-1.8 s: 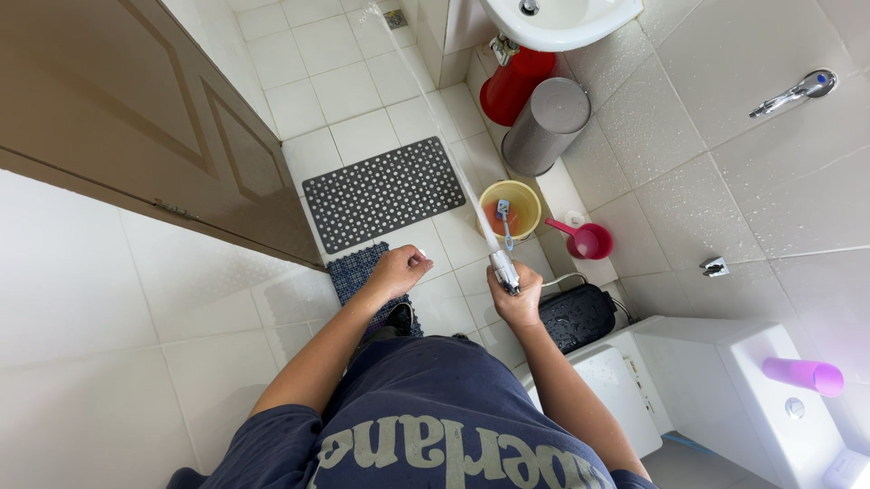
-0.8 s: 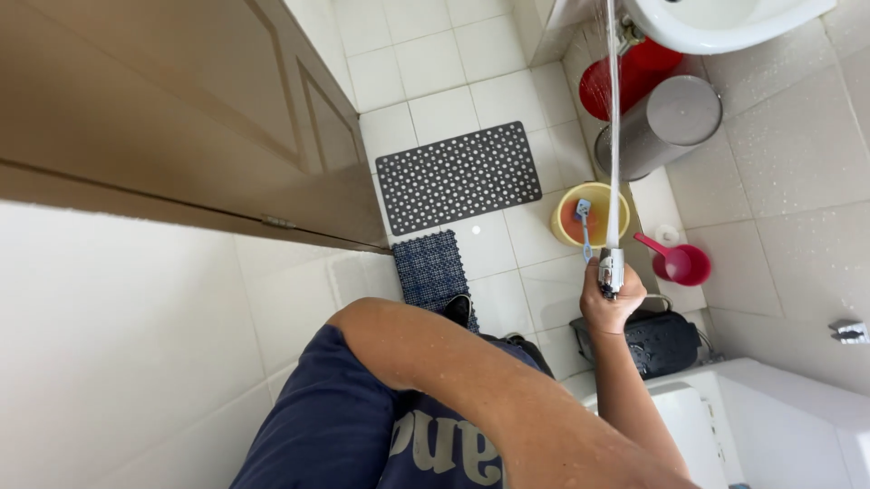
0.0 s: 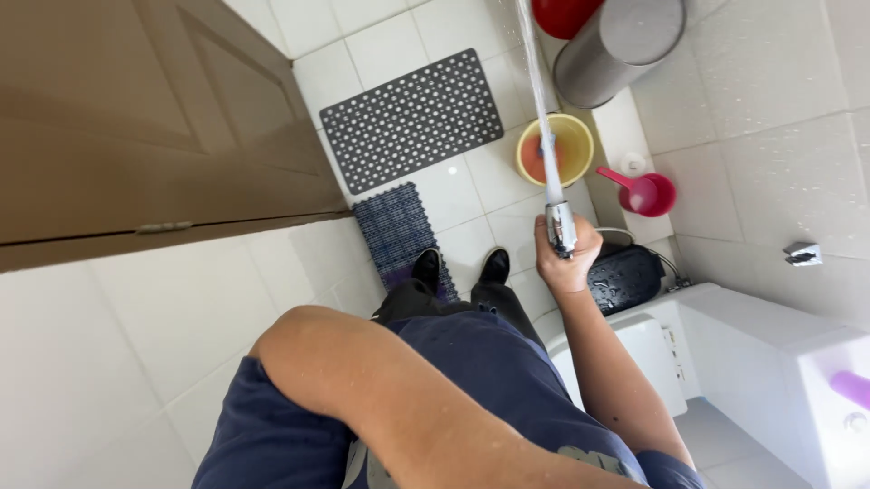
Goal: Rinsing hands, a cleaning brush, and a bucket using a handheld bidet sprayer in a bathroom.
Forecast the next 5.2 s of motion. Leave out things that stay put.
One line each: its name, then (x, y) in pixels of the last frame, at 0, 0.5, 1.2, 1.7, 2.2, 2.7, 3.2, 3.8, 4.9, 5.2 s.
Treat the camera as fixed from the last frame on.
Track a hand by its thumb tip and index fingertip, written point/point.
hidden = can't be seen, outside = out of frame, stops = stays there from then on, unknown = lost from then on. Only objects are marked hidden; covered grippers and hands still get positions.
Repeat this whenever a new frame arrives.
chrome handheld bidet sprayer: (560, 228) (571, 226) (528, 209) (538, 191) (526, 201) (506, 200) (517, 202) (593, 220) (542, 265) (540, 268)
left hand: outside/(665, 477) (584, 158)/(580, 150) (473, 87)/(486, 91) (436, 96)/(451, 98) (355, 164)/(358, 160) (342, 180)/(343, 174) (365, 166)/(366, 159) (377, 147)/(380, 141) (401, 184)/(404, 176) (387, 204)/(389, 195)
right hand: (539, 219)/(553, 237) (560, 228)/(571, 231) (519, 215)/(530, 222) (524, 200)/(531, 205) (515, 205)/(524, 214) (500, 206)/(513, 216) (511, 215)/(518, 218) (580, 228)/(580, 230) (536, 278)/(538, 279) (538, 285)/(537, 285)

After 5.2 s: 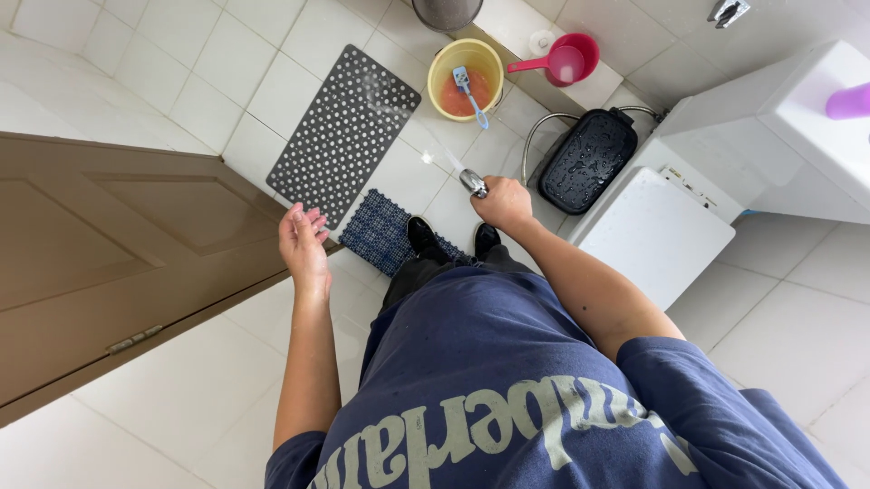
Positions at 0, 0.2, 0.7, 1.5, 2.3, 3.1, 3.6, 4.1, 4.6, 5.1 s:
chrome handheld bidet sprayer: (473, 183) (472, 185) (574, 173) (583, 190) (583, 158) (585, 160) (640, 230) (612, 253) (603, 237) (606, 231)
left hand: (297, 212)/(302, 204) (300, 217)/(305, 209) (315, 196)/(317, 186) (332, 98)/(344, 94) (332, 100)/(344, 97) (333, 122)/(344, 118) (349, 119)/(361, 115) (423, 125)/(434, 122) (406, 135)/(417, 130) (379, 138)/(392, 132)
right hand: (479, 198)/(482, 200) (478, 200)/(483, 200) (562, 184)/(561, 187) (566, 197)/(562, 201) (570, 169)/(569, 171) (571, 172)/(571, 173) (616, 219)/(611, 219) (603, 253)/(596, 258) (593, 233)/(585, 242) (595, 227)/(589, 235)

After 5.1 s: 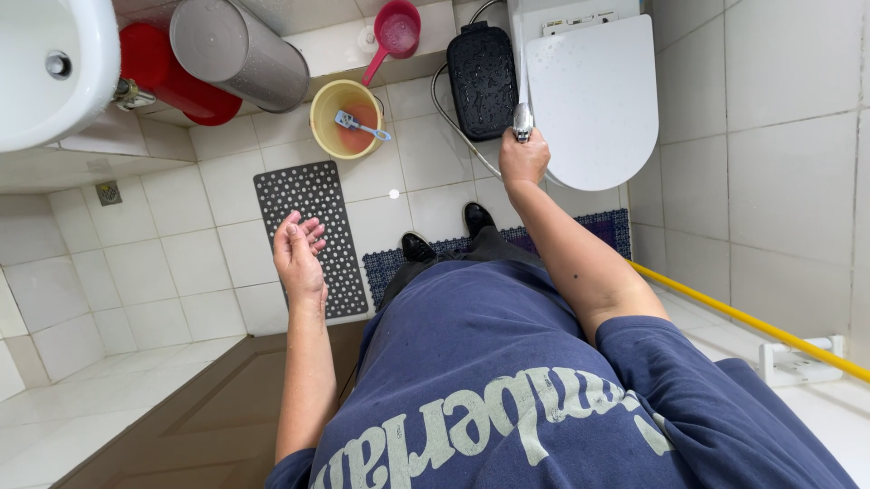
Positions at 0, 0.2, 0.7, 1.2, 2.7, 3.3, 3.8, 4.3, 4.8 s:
chrome handheld bidet sprayer: (522, 122) (533, 120) (580, 133) (596, 168) (519, 117) (428, 97) (430, 95) (444, 119) (441, 123)
left hand: (290, 226)/(298, 213) (287, 229)/(295, 217) (292, 218)/(301, 206) (296, 204)/(306, 193) (296, 203)/(307, 192) (415, 165)/(401, 140) (441, 133)/(427, 112) (453, 153)/(444, 139) (453, 156)/(446, 143)
right hand: (511, 128)/(514, 138) (520, 129)/(521, 138) (561, 143)/(559, 149) (583, 173)/(576, 175) (510, 124)/(517, 135) (413, 97)/(420, 117) (436, 71)/(414, 84) (414, 15)/(409, 37) (416, 30)/(406, 39)

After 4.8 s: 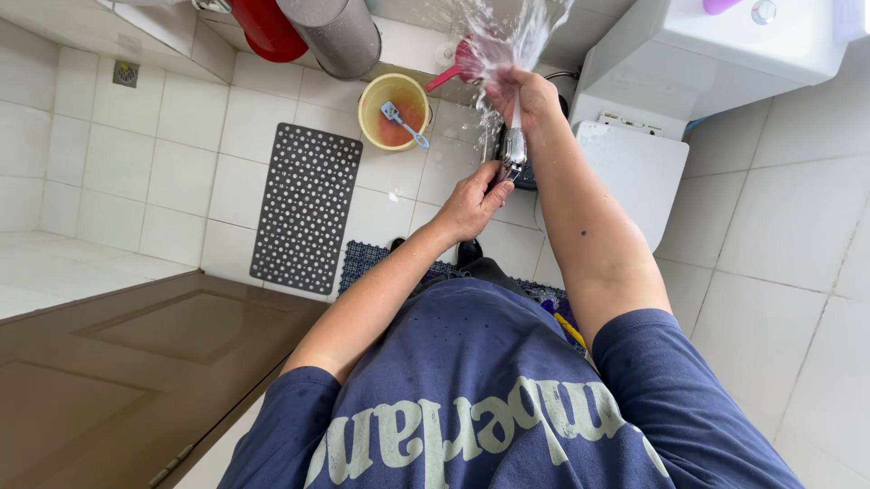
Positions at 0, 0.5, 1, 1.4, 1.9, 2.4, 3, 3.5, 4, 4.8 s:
chrome handheld bidet sprayer: (514, 152) (508, 149) (491, 136) (508, 132) (501, 153) (465, 168) (490, 135) (483, 127) (489, 110) (541, 89)
left hand: (512, 185)/(508, 171) (508, 181)/(505, 171) (498, 163)/(492, 148) (503, 165)/(500, 152) (462, 94)/(465, 103) (438, 91)/(445, 94) (375, 98)/(382, 96) (318, 170)/(316, 161) (312, 189)/(308, 177) (315, 190)/(311, 179)
right hand: (515, 66)/(503, 69) (506, 66)/(496, 67) (508, 98)/(484, 122) (490, 136)/(491, 147) (496, 160)/(505, 164) (464, 180)/(476, 182) (477, 147)/(486, 150) (469, 136)/(480, 144) (474, 117)/(485, 125) (531, 94)/(535, 102)

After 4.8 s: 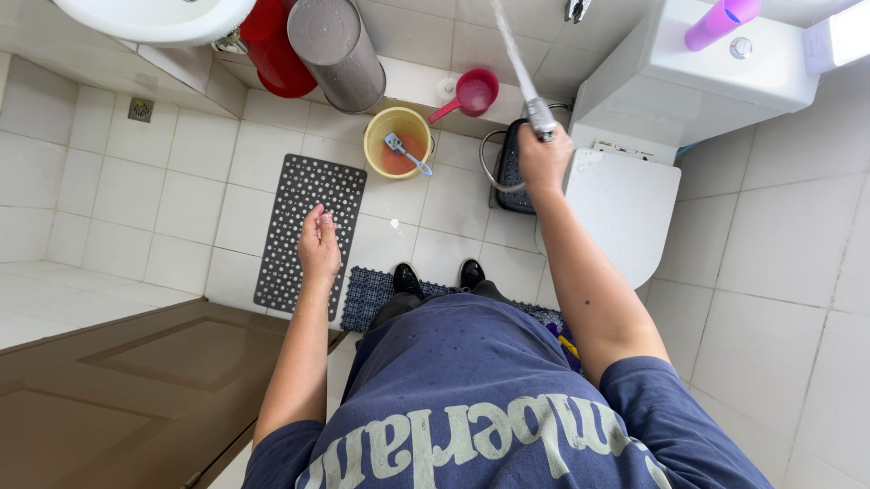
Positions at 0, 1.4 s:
chrome handheld bidet sprayer: (541, 120) (475, 150)
right hand: (533, 124)/(536, 131) (467, 157)/(477, 165)

